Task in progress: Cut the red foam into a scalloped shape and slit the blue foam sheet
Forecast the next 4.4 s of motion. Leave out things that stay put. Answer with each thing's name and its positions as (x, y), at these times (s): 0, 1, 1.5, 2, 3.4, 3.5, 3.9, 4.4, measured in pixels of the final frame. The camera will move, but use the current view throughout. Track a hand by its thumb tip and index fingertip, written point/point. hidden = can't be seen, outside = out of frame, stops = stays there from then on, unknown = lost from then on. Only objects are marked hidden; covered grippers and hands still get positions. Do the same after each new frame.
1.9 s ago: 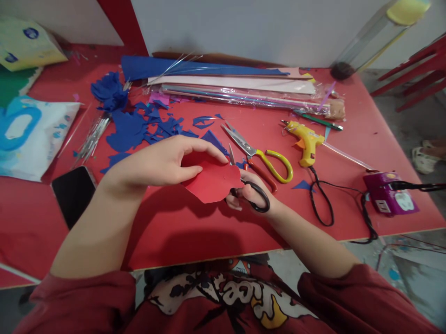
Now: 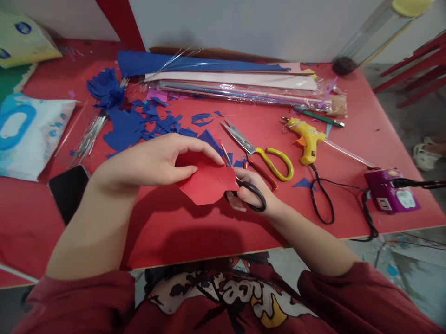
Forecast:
red foam cutout stacked on blue foam: (207, 181) (198, 188) (197, 188) (195, 190) (214, 185) (219, 177) (224, 168) (216, 163)
black-handled scissors: (238, 182) (234, 189) (232, 188) (230, 189) (244, 176) (252, 169) (258, 166) (254, 164)
left hand: (196, 169)/(221, 166) (187, 175)/(213, 180) (186, 174)/(212, 179) (183, 177)/(201, 191) (196, 180)/(209, 189) (193, 172)/(202, 178) (228, 171)/(223, 162) (222, 159)/(215, 157)
right hand: (240, 191)/(234, 185) (235, 198)/(229, 197) (234, 198)/(228, 196) (232, 200)/(226, 197) (227, 183)/(239, 165) (233, 176)/(246, 161) (238, 171)/(253, 156) (235, 169)/(249, 156)

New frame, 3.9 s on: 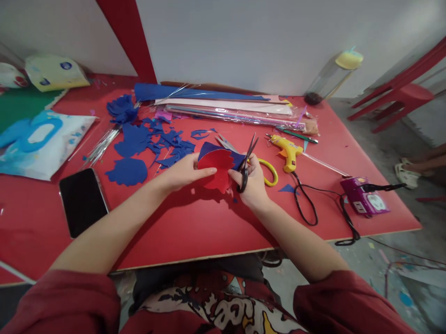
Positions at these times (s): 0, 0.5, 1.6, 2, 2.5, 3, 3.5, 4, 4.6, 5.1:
red foam cutout stacked on blue foam: (217, 170) (210, 166) (204, 157) (205, 158) (205, 158) (205, 160) (204, 159) (201, 160) stops
black-handled scissors: (244, 168) (241, 167) (223, 179) (223, 178) (225, 176) (225, 176) (225, 177) (222, 179) stops
left hand: (219, 170)/(216, 166) (214, 162)/(209, 162) (205, 152)/(193, 160) (206, 154)/(202, 157) (206, 153)/(199, 161) (207, 155)/(199, 163) (206, 154)/(198, 163) (203, 155)/(196, 162) (201, 158)/(190, 167) (202, 159)/(191, 167)
right hand: (228, 171)/(240, 160) (225, 170)/(237, 161) (223, 183)/(213, 188) (223, 183)/(214, 188) (224, 182)/(215, 188) (224, 181)/(215, 188) (224, 181)/(215, 188) (221, 183)/(214, 193) (220, 188)/(212, 196) (220, 188)/(212, 196)

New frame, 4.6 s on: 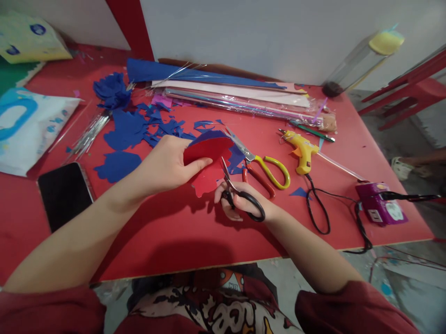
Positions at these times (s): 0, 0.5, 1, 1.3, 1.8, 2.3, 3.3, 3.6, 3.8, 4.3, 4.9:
red foam cutout stacked on blue foam: (208, 163) (209, 165) (208, 164) (207, 161) (211, 159) (220, 171) (197, 142) (191, 138) (192, 138) (198, 152) (200, 157)
black-handled scissors: (233, 189) (232, 190) (232, 188) (232, 188) (258, 169) (260, 168) (232, 173) (234, 174) (233, 172) (234, 175) (234, 178)
left hand: (209, 159)/(194, 168) (209, 160)/(195, 168) (210, 159)/(197, 167) (209, 154)/(194, 161) (215, 156)/(213, 154) (226, 168)/(224, 167) (198, 140)/(189, 149) (192, 133)/(183, 145) (193, 135)/(184, 147) (202, 144)/(195, 150) (204, 147)/(201, 148)
right hand: (233, 199)/(219, 204) (232, 200)/(219, 204) (232, 198)/(221, 204) (231, 197)/(218, 201) (234, 171)/(244, 168) (234, 173)/(249, 167) (224, 183)/(230, 168) (228, 181)/(223, 172) (230, 180)/(218, 168) (233, 181)/(216, 172) (240, 184)/(216, 175)

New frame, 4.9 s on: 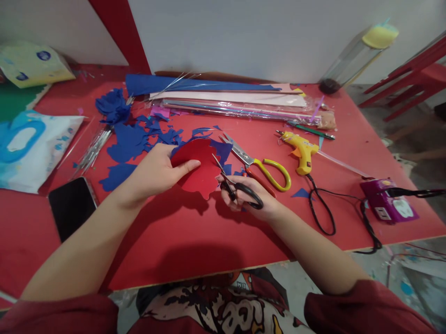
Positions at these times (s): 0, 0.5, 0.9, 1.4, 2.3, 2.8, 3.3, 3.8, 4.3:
red foam cutout stacked on blue foam: (198, 166) (199, 169) (203, 169) (207, 169) (213, 171) (215, 173) (215, 176) (215, 175) (214, 172)
black-handled scissors: (232, 186) (232, 185) (233, 183) (238, 183) stops
left hand: (201, 157)/(199, 158) (202, 163)/(197, 169) (209, 165)/(200, 172) (214, 163)/(210, 158) (218, 166)/(218, 170) (221, 171)/(220, 164) (223, 171)/(217, 157) (222, 172)/(215, 157) (220, 167)/(217, 166)
right hand: (237, 192)/(215, 183) (244, 195)/(227, 195) (241, 191)/(227, 194) (243, 191)/(226, 190) (246, 187)/(224, 191) (243, 187)/(220, 188) (234, 189)/(226, 199) (234, 191)/(229, 197) (236, 187)/(227, 195)

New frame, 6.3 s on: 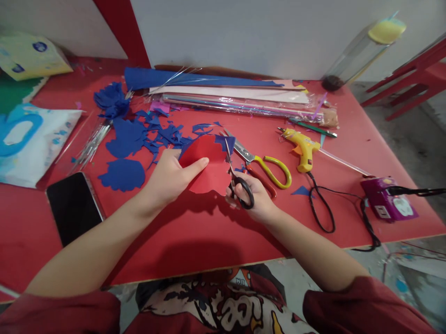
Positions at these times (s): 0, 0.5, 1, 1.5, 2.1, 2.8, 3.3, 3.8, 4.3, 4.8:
red foam cutout stacked on blue foam: (206, 163) (200, 163) (200, 168) (198, 168) (197, 171) (193, 173) (190, 176) (189, 179) stops
left hand: (211, 160)/(202, 168) (206, 155)/(204, 156) (206, 163)/(203, 165) (206, 164)/(200, 163) (205, 165)/(200, 172) (200, 166)/(196, 173) (197, 171)/(190, 171) (197, 174)/(192, 169) (195, 176)/(198, 167) (195, 176)/(193, 168)
right hand: (237, 187)/(226, 186) (234, 188)/(217, 178) (238, 187)/(226, 192) (234, 188)/(223, 187) (235, 189)/(221, 189) (229, 191)/(218, 187) (231, 193)/(221, 193) (232, 195)/(225, 196) (231, 196)/(224, 195) (229, 197)/(220, 191)

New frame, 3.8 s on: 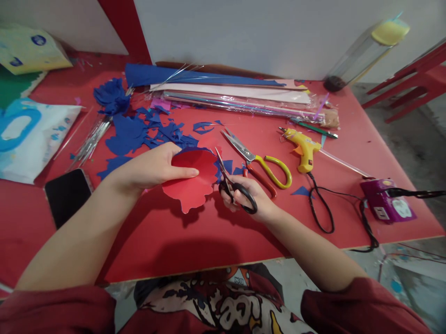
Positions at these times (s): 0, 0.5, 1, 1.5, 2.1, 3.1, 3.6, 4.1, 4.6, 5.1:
red foam cutout stacked on blue foam: (190, 177) (188, 178) (188, 178) (199, 188) (210, 192) (207, 183) (192, 161) (195, 170) stops
black-handled scissors: (230, 184) (229, 183) (229, 184) (240, 171) (241, 178) (238, 175) (230, 179) (226, 187) stops
left hand: (198, 172)/(193, 168) (196, 174)/(199, 165) (196, 174)/(194, 167) (207, 182)/(204, 176) (206, 175)/(214, 146) (202, 180)/(216, 179) (188, 160)/(203, 153) (187, 167)/(205, 163) stops
right hand: (233, 194)/(225, 195) (232, 195)/(225, 194) (230, 196)/(221, 190) (229, 181)/(228, 177) (219, 189)/(227, 175) (221, 181)/(231, 172) (224, 188)/(228, 178) (225, 199)/(225, 188) stops

